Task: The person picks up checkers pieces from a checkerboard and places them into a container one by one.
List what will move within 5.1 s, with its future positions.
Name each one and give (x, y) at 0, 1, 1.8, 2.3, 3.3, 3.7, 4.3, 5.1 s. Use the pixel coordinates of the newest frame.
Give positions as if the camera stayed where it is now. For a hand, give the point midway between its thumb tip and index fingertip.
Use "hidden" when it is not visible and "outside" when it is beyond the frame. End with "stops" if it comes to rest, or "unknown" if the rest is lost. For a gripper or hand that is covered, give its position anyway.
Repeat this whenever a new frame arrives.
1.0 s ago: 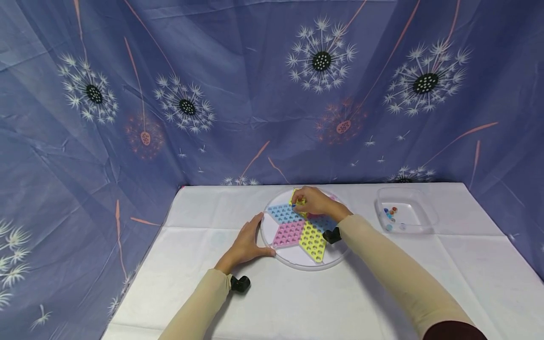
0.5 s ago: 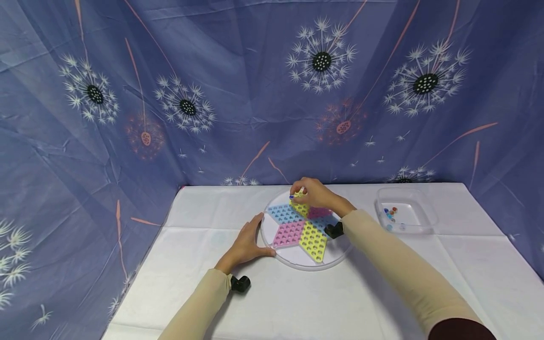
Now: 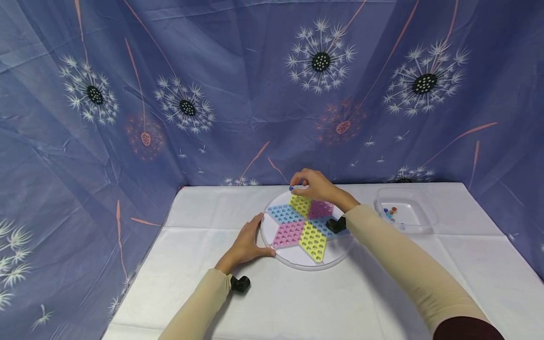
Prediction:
dark blue marble: (292, 188) (297, 188) (312, 187) (344, 186) (392, 189) (390, 192) (386, 199) (396, 216)
right hand: (296, 190) (302, 191) (317, 191) (349, 189) (397, 191) (396, 194) (392, 201) (391, 201)

